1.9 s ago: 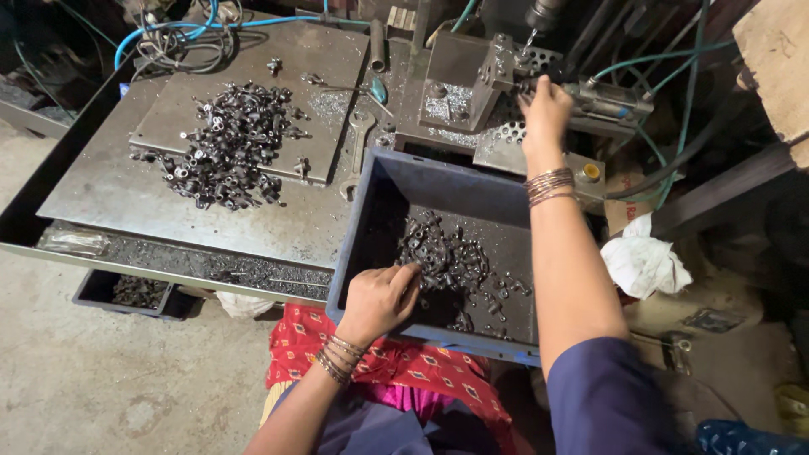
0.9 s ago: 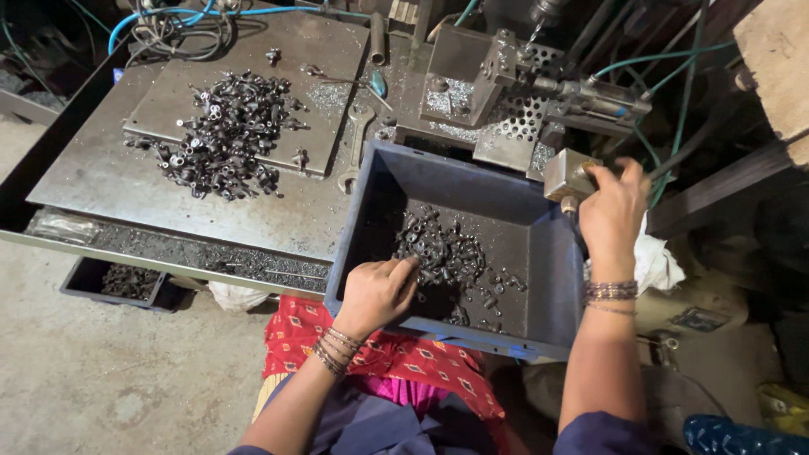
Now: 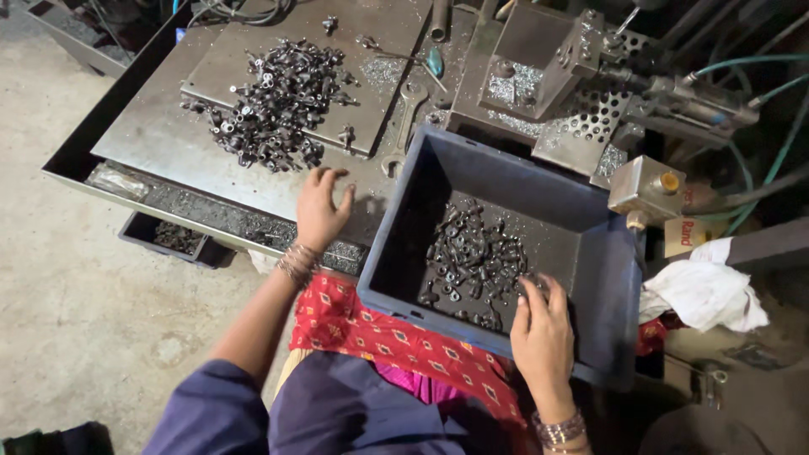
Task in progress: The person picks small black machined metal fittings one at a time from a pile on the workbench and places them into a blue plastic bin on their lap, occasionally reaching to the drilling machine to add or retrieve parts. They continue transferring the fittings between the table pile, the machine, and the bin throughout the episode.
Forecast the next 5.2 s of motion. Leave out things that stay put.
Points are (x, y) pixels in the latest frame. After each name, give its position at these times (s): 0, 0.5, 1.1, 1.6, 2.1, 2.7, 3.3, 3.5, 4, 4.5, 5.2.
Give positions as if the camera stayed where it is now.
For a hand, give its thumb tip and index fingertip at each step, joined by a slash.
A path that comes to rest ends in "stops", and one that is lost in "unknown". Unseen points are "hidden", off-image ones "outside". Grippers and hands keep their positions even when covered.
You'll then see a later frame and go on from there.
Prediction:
handful of small black metal fittings: hidden hidden (290, 119) (313, 124) (388, 185) (450, 241) (424, 232) (431, 247) (439, 269) stops
small black metal fitting: hidden hidden hidden hidden hidden hidden (508, 270) (516, 261) (565, 188) (600, 89) (613, 73)
left hand: (351, 187)/(343, 169) (326, 127)/(300, 75) (327, 140)/(306, 110) (332, 115)/(322, 110) (359, 149)/(388, 155) (430, 213)/(455, 217) (434, 219)/(428, 242) (445, 240)/(437, 254) (478, 280)/(455, 275) stops
right hand: (525, 300)/(526, 278) (516, 321)/(515, 302) (509, 318)/(511, 300) (511, 302)/(515, 290) (495, 282)/(499, 267) (453, 259)/(468, 242) (519, 260)/(514, 253) (515, 271)/(511, 254) (579, 166)/(569, 170) (615, 57)/(607, 67) (621, 70)/(632, 58)

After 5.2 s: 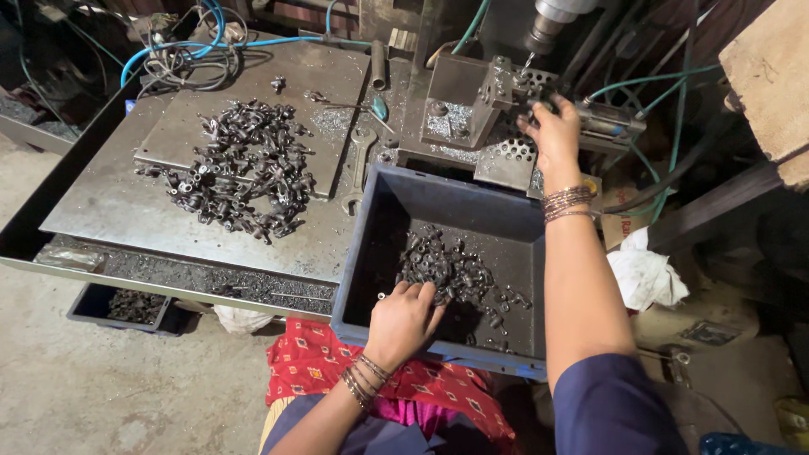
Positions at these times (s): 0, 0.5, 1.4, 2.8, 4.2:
left hand: (443, 304)/(425, 300) (443, 305)/(425, 298) (448, 303)/(421, 284) (439, 313)/(423, 300) (441, 312)/(425, 298)
right hand: (535, 101)/(542, 91) (538, 115)/(544, 108) (532, 244)/(532, 217) (462, 295)/(457, 287) (460, 294)/(452, 287)

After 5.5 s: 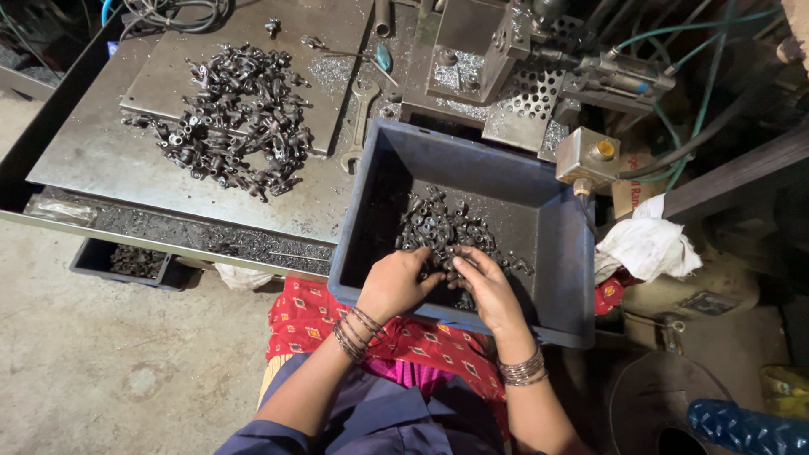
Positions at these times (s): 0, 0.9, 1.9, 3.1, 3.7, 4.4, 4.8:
small black metal fitting: (454, 262) (532, 77) (553, 48) (540, 55) stops
left hand: (440, 277)/(425, 262) (440, 268)/(426, 260) (437, 268)/(425, 262) (439, 271)/(427, 262) (420, 271)/(416, 215) (429, 282)/(430, 226) (433, 280)/(427, 232)
right hand: (458, 260)/(452, 253) (545, 42)/(533, 51) (552, 45)/(568, 39) (600, 180)/(604, 155) (425, 261)/(423, 256) (430, 271)/(424, 265) (434, 267)/(431, 260)

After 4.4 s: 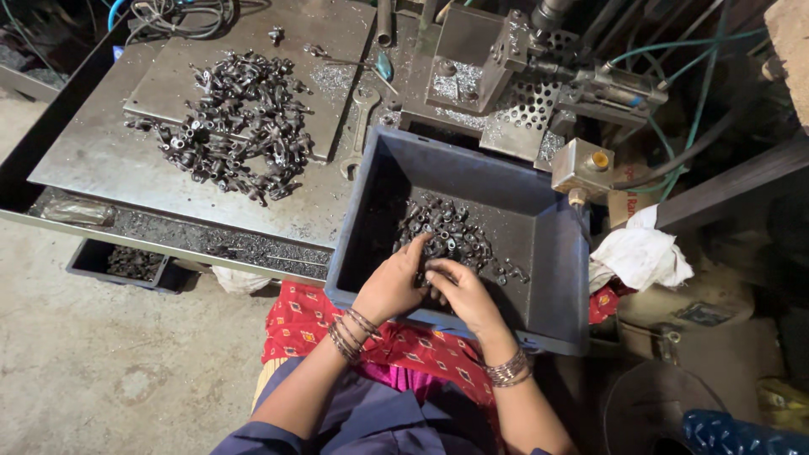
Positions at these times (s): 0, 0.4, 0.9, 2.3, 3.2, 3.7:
small black metal fitting: hidden (440, 264) (439, 255) (443, 258) (438, 260) (528, 134)
left hand: (427, 287)/(428, 232) (432, 285)/(425, 237) (433, 276)/(425, 258) (432, 275)/(435, 249) (433, 276)/(427, 257) (440, 280)/(431, 269)
right hand: (429, 276)/(423, 270) (433, 272)/(429, 265) (439, 262)/(434, 257) (439, 266)/(437, 257) (437, 267)/(436, 260) (550, 119)/(533, 124)

